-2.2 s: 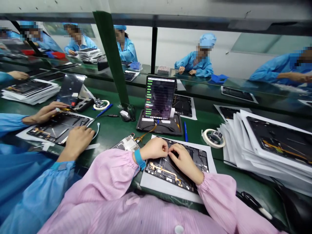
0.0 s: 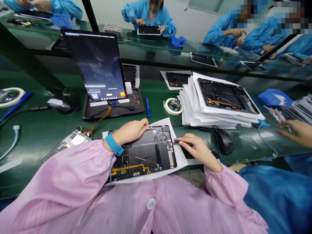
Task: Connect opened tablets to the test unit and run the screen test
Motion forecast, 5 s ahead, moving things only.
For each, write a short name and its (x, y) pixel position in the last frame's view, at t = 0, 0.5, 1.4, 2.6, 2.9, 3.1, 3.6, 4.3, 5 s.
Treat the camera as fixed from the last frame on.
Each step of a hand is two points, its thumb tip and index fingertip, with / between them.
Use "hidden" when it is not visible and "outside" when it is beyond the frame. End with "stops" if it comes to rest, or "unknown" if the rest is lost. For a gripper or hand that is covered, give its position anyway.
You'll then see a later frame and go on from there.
black USB cable: (178, 141) (176, 144) (171, 154) (171, 148) (170, 146) (171, 146) (171, 145) (172, 146) (173, 148)
right hand: (180, 142)/(174, 141) (179, 144)/(174, 143) (172, 158)/(169, 151) (172, 149)/(168, 146) (172, 149)/(168, 146) (172, 150)/(168, 144) (171, 149)/(167, 146) (172, 153)/(169, 146) (180, 131)/(176, 120)

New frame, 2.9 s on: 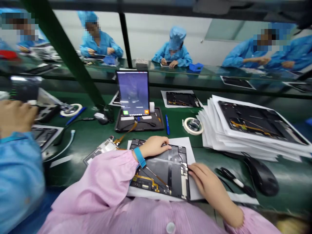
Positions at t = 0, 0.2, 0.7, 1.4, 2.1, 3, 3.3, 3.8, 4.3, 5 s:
black bundled plug cable: (236, 181) (236, 181) (236, 181) (236, 181) (236, 181) (236, 181) (210, 181) (208, 173) (205, 165) (197, 164)
left hand: (172, 148)/(169, 146) (172, 148)/(169, 146) (172, 148)/(169, 145) (172, 148)/(168, 146) (171, 148)/(168, 148) (143, 119)/(132, 108) (145, 122)/(137, 109) (143, 116)/(139, 104) (144, 115)/(140, 103) (144, 109)/(140, 97)
right hand: (193, 173)/(187, 169) (192, 173)/(187, 166) (191, 173)/(187, 168) (192, 177)/(188, 168) (201, 154)/(196, 141) (199, 161)/(197, 159) (207, 166)/(199, 174) unknown

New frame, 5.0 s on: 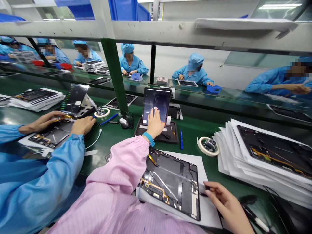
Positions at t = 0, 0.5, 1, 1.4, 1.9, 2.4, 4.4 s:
black bundled plug cable: (210, 188) (249, 208) stops
left hand: (161, 122)/(160, 111) (182, 162)/(178, 160) (183, 156)/(175, 157) (182, 156)/(175, 158) (182, 157)/(175, 158) (182, 157)/(175, 158) (184, 158)/(177, 159)
right hand: (206, 192)/(204, 185) (204, 190)/(204, 187) (205, 184)/(204, 183) (204, 182)/(204, 185) (201, 183)/(203, 187) (198, 188)/(204, 194) unknown

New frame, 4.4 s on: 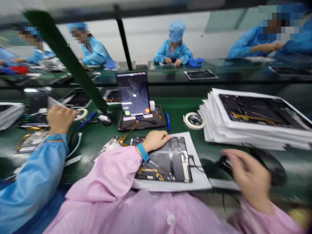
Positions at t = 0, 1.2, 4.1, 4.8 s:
black bundled plug cable: (227, 166) (198, 155) (223, 167) (223, 167)
left hand: (173, 138)/(167, 141) (173, 141)/(166, 143) (174, 141)/(168, 140) (147, 116)/(147, 115)

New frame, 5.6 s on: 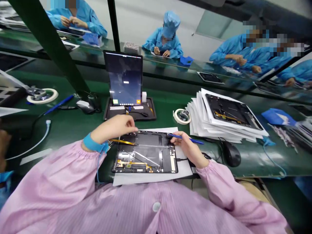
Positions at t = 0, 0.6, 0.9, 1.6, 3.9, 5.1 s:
opened black tablet: (145, 153) (153, 88) stops
opened black tablet: (233, 112) (233, 112) (233, 112) (233, 112) (233, 112) (231, 135)
white paper sheet: (229, 125) (229, 125) (229, 125) (229, 125) (229, 125) (223, 161)
blue pen: (186, 138) (187, 142) (189, 142) (161, 115) stops
orange flex ribbon cable: (122, 142) (112, 130) (111, 130) (126, 132) (130, 136) (130, 136)
left hand: (137, 128)/(131, 127) (134, 144)/(132, 146) (133, 143)/(133, 146) (138, 137)/(137, 138) (153, 137)/(152, 136) (194, 133)/(192, 132)
right hand: (181, 135)/(175, 137) (174, 139)/(175, 142) (174, 136)/(175, 138) (170, 100)/(178, 92) (263, 157)/(256, 146) unknown

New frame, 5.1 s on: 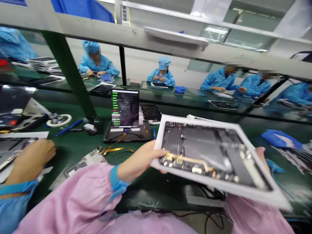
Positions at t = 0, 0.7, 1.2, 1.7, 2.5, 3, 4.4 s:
opened black tablet: (212, 155) (142, 177) (141, 178) (141, 177) (142, 177) stops
white paper sheet: (207, 182) (141, 206) (139, 212) stops
orange flex ribbon cable: (117, 150) (120, 151) (100, 150) (100, 150) (114, 159) (112, 155) (112, 155)
black USB cable: (172, 182) (172, 182) hidden hidden hidden hidden (172, 173)
left hand: (169, 150)/(171, 150) (128, 154)/(129, 155) (125, 162)/(128, 165) (125, 164)/(128, 167) (127, 125)/(127, 117) (153, 150)/(152, 150) (157, 151)/(153, 154)

